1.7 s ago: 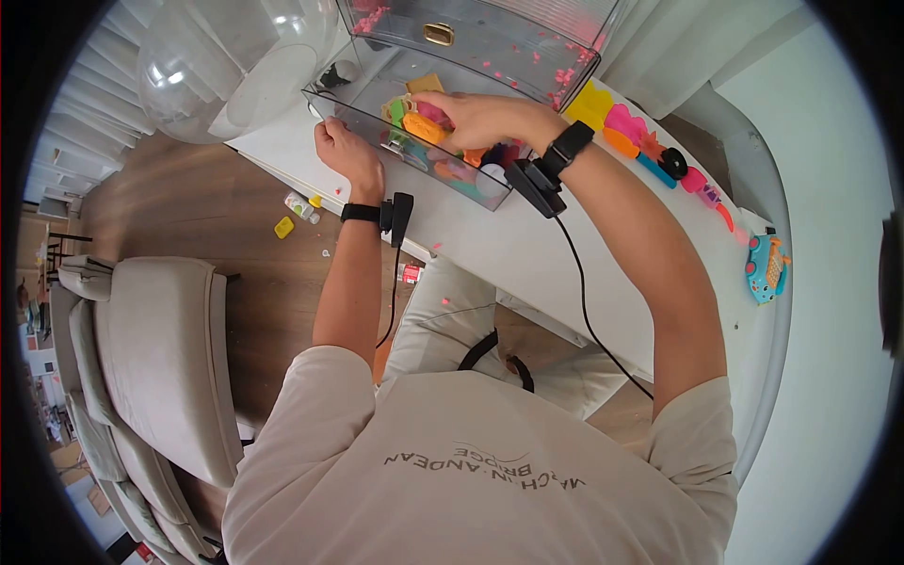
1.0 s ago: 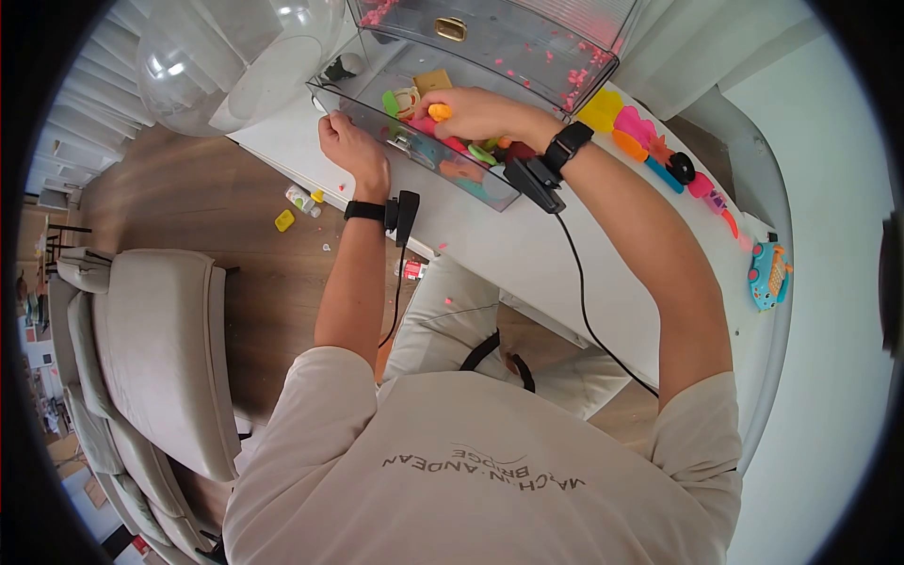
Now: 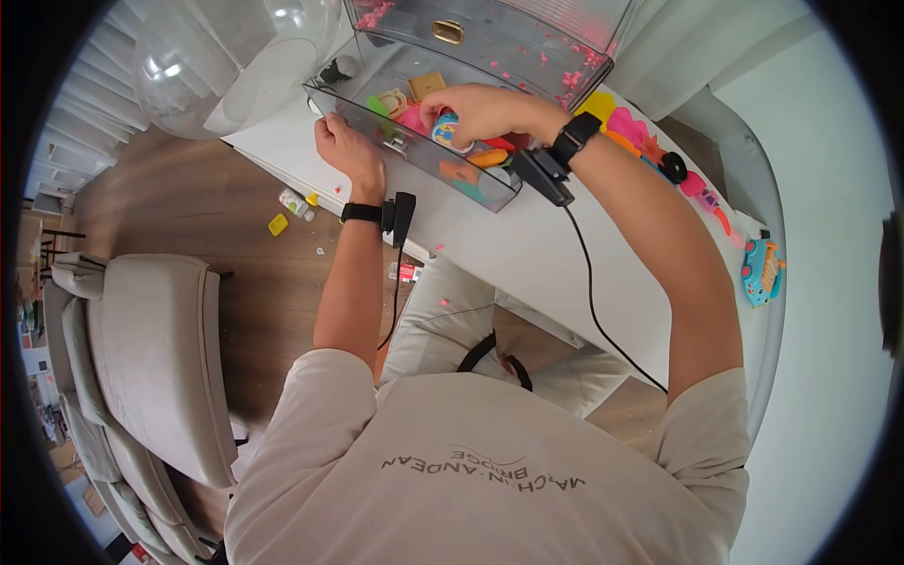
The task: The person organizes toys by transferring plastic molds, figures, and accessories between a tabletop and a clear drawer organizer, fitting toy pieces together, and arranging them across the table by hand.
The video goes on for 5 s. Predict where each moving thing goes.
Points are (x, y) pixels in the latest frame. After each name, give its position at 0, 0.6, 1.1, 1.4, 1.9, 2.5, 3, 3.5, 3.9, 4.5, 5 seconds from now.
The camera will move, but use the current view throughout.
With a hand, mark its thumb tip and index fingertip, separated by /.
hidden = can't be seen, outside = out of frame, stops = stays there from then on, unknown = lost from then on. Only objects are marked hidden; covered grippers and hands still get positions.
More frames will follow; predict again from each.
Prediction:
yellow-orange toy food piece: (487, 157) (485, 150) (483, 144) (484, 151) (470, 158) (454, 166) (448, 164) (432, 159) (435, 134) (442, 89) (613, 110)
teal toy can with patterned label: (449, 131) (454, 149) (455, 116) (461, 126) (467, 141) (444, 126) (426, 128) (432, 138) (436, 120) (461, 64) (650, 98)
red toy knife: (499, 144) hidden hidden hidden (515, 149) (505, 152) (497, 155) (486, 160) (497, 144) (506, 130) (660, 185)
small blue toy with heart handle: hidden hidden hidden hidden hidden hidden hidden hidden (472, 157) (479, 119) (645, 159)
left hand: (329, 115)/(346, 125) (329, 115)/(346, 126) (329, 115)/(346, 124) (330, 114)/(347, 125) (329, 115)/(346, 124) (330, 115)/(346, 124) (330, 115)/(346, 124) (330, 115)/(346, 124) (328, 116)/(344, 122) (367, 46)/(385, 53) (513, 77)/(540, 89)
right hand: (463, 151)/(431, 129) (485, 176)/(449, 164) (463, 145)/(439, 114) (470, 150)/(445, 125) (482, 163)/(455, 150) (457, 158)/(433, 136) (448, 167)/(410, 132) (453, 160)/(407, 134) (456, 154)/(410, 118) (469, 108)/(434, 58) (649, 156)/(635, 88)

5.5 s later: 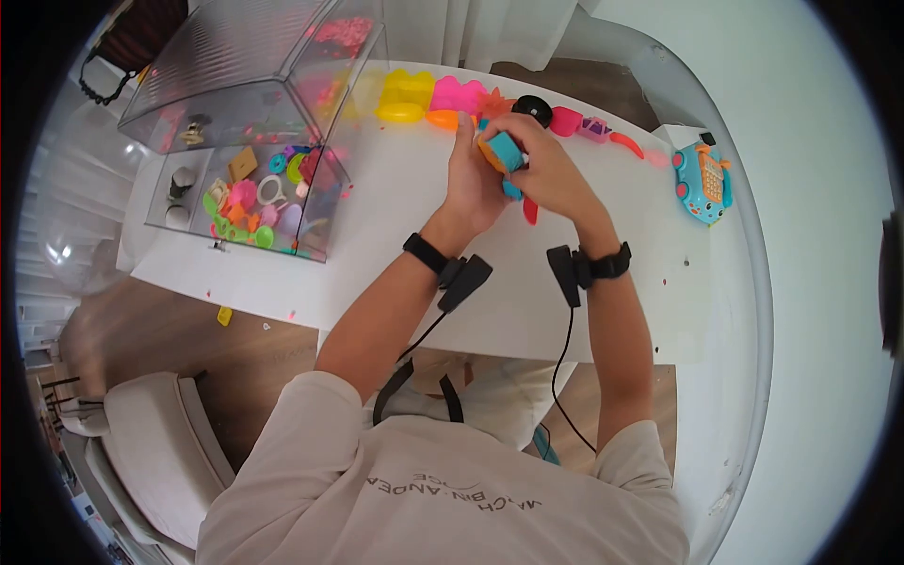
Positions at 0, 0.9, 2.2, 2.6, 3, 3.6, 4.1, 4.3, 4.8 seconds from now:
yellow-orange toy food piece: (490, 154) (505, 148) (507, 137) (506, 137) (507, 137) (502, 132) (494, 123) (488, 126) (476, 121)
teal toy can with patterned label: (506, 151) (487, 170) (489, 157) (488, 158) (488, 157) (485, 153) (487, 151) (483, 153) (467, 151)
red toy knife: (530, 208) (496, 205) (505, 186) (503, 186) (504, 185) (507, 182) (521, 156) (543, 152) (515, 157)
small blue toy with heart handle: (511, 186) (511, 184) (511, 170) (509, 170) (510, 169) (511, 162) (507, 155) (502, 159) (485, 160)
dusty red figure mold: (411, 108) (584, 148) (565, 151) (560, 148) stops
left hand: (452, 114)/(514, 118) (493, 127)/(525, 143) (486, 116)/(524, 128) (487, 117)/(524, 127) (488, 118)/(523, 128) (485, 118)/(513, 124) (483, 118)/(500, 117) (475, 120)/(489, 116) (451, 131)/(465, 124)
right hand: (514, 176)/(491, 136) (572, 152)/(571, 137) (578, 166)/(577, 148) (577, 165)/(574, 145) (572, 162)/(572, 142) (515, 209)/(545, 202) (514, 199)/(523, 190) (539, 181)/(544, 168) (525, 192)/(528, 172)

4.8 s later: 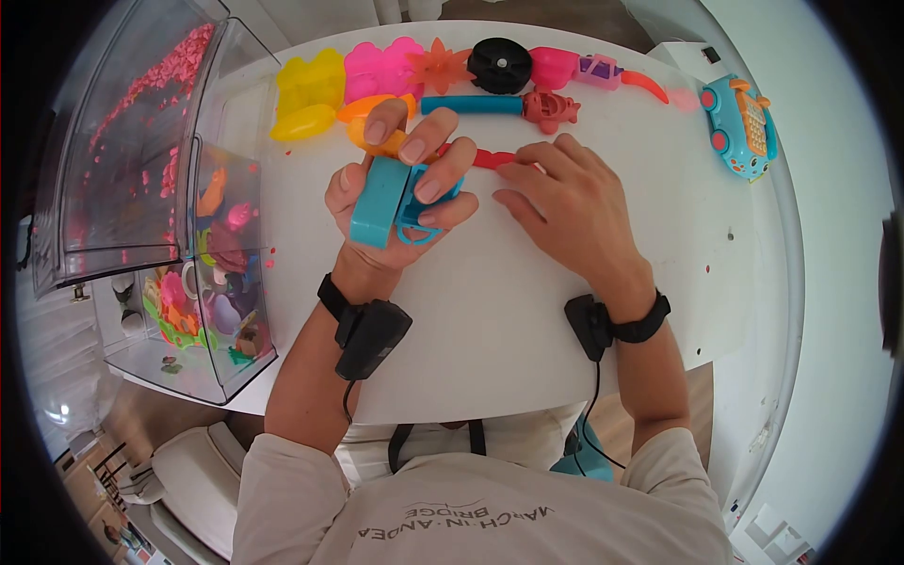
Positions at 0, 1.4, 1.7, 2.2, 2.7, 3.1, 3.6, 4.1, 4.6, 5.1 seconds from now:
yellow-orange toy food piece: (379, 136) (393, 133) (401, 132) (398, 133) (404, 132) (457, 128) (477, 141) (477, 150) stops
teal toy can with patterned label: (379, 202) (387, 198) (387, 196) (389, 196) (392, 193) (473, 192) (528, 177) (618, 128) (603, 112) (597, 106)
red toy knife: (480, 158) (482, 120) stops
small blue toy with heart handle: (417, 208) (430, 202) (431, 202) (434, 201) (436, 198) (494, 224) (485, 224) (476, 222) stops
left hand: (333, 179)/(362, 146) (351, 172)/(376, 140) (359, 169)/(383, 138) (358, 168)/(380, 139) (361, 164)/(387, 134) (458, 125)/(486, 123) (490, 136)/(520, 143) (496, 148)/(505, 145) (496, 146)/(505, 144) (474, 140)/(498, 144)
right hand: (509, 199)/(509, 167) (478, 217)/(465, 172) (472, 213)/(456, 163) (484, 196)/(481, 164) (495, 188)/(501, 163) (496, 222)/(500, 160) (539, 214)/(534, 155) (617, 152)/(626, 112) (608, 131)/(627, 116) (599, 127)/(618, 107)

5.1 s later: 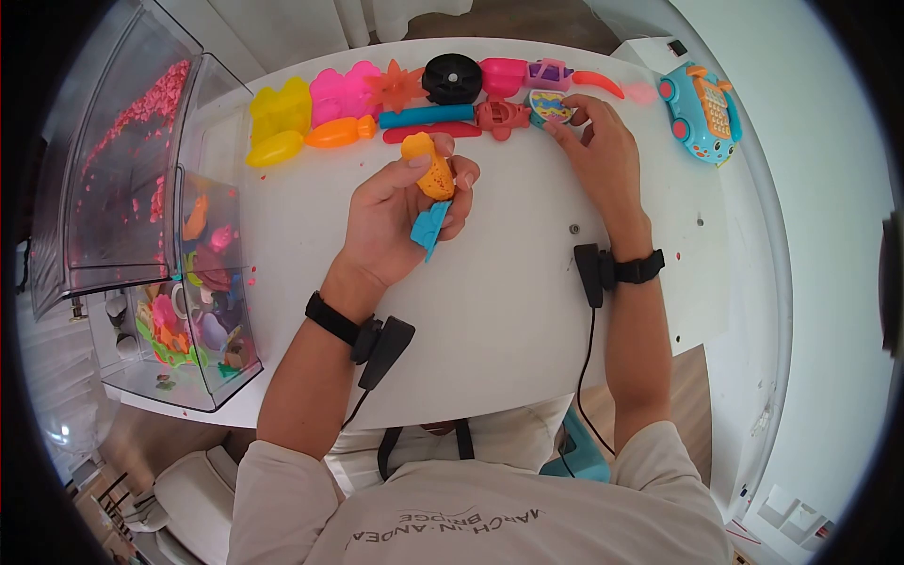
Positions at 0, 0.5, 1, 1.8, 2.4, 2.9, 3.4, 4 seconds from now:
yellow-orange toy food piece: (428, 167) (428, 167) (432, 166) (489, 193) (589, 95) (593, 112) (590, 107) (589, 104)
small blue toy with heart handle: (429, 227) (430, 227) (432, 228) (442, 257) (445, 260) stops
left hand: (420, 153)/(445, 155) (422, 170)/(446, 154) (421, 178)/(454, 149) (457, 153)/(505, 207) (470, 167)/(518, 200) (469, 169)/(517, 198) (469, 167)/(515, 196) (479, 177)/(514, 195)
right hand: (550, 128)/(568, 107) (549, 128)/(567, 107) (550, 128)/(568, 108) (507, 191)/(488, 159) (601, 111)/(617, 96) (591, 117)/(596, 94) stops

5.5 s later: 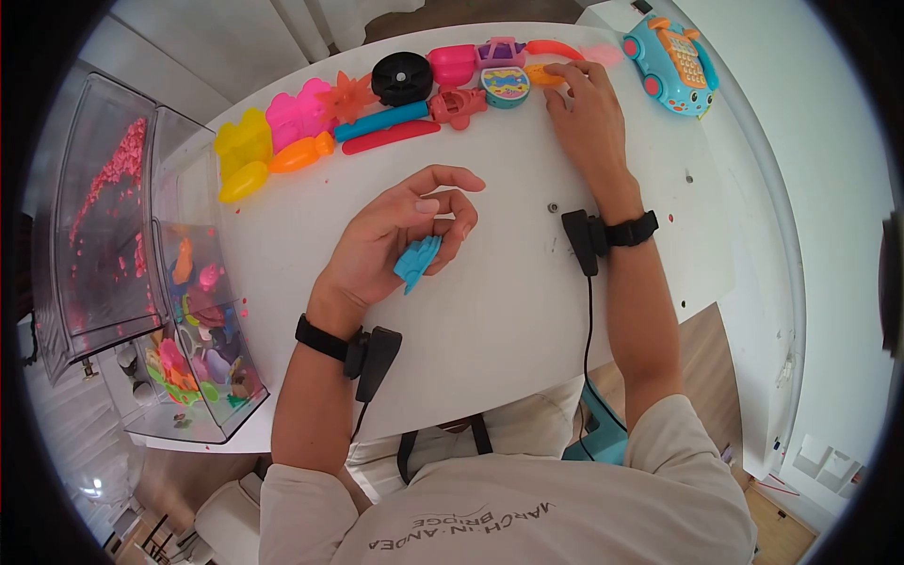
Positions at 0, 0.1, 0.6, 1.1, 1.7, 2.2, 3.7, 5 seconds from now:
small blue toy with heart handle: (417, 260) (419, 257) (449, 218) (503, 186) (560, 94) (549, 96) (524, 98) hidden
purple and blue toy: hidden hidden hidden hidden hidden hidden (160, 326) (182, 369)
left hand: (433, 194)/(475, 185) (430, 196)/(475, 184) (383, 183)/(444, 133) (392, 228)/(446, 118) (388, 215)/(456, 128) (386, 209)/(457, 134) (388, 202)/(420, 205) (292, 210)/(285, 169)
right hand: (555, 92)/(553, 70) (556, 88)/(555, 66) (464, 245)/(437, 202) (528, 187)/(521, 163) (575, 107)/(585, 94) (555, 107)/(575, 91) (542, 60)/(556, 66) (220, 367)/(193, 346)

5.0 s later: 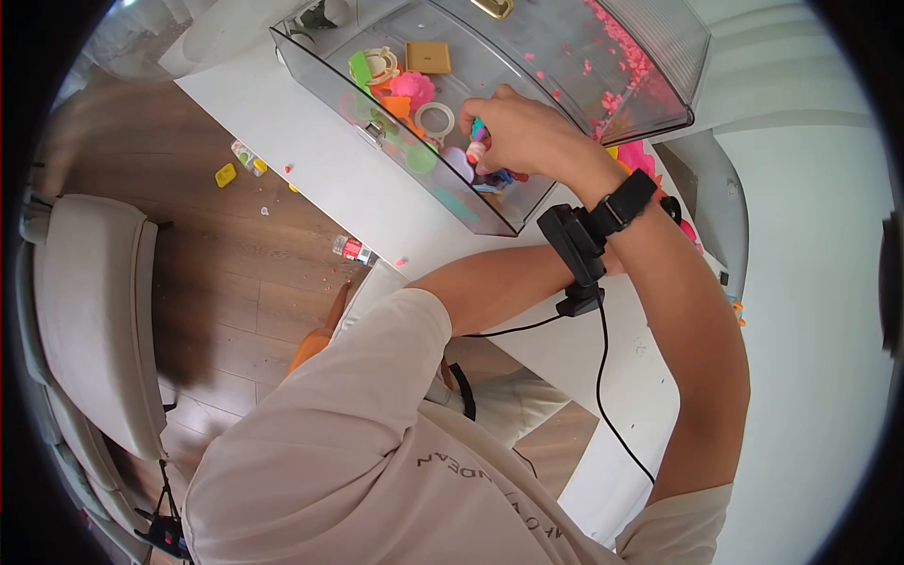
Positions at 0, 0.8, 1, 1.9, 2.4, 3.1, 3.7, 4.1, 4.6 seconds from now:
lime green round lid: hidden hidden hidden (431, 99) (463, 143) (471, 155) (470, 175) (467, 179) (476, 180)
purple and blue toy: (479, 133) (460, 134) (461, 152) (453, 132) (464, 133) (479, 135) (487, 151) hidden hidden
dark red toy steak: (504, 196) (504, 196) (504, 196) (504, 196) (504, 196) (504, 196) (504, 196) (487, 193) (490, 179)
white plastic ring: (435, 120) (435, 120) (425, 118) (421, 106) stops
left hand: (590, 184)/(615, 171) (517, 135)/(531, 93) (495, 136)/(502, 87) (471, 166)/(455, 111) (494, 165)/(479, 136) (553, 181)/(533, 157) (607, 189)/(591, 172) (623, 193)/(611, 178) (647, 202)/(638, 189)
right hand: (486, 174)/(472, 130) (471, 166)/(454, 133) (474, 172)/(448, 145) (483, 171)/(430, 110) (489, 176)/(453, 140) (475, 181)/(463, 150) (481, 193)/(468, 173) (503, 214)/(442, 172) (495, 203)/(471, 177)

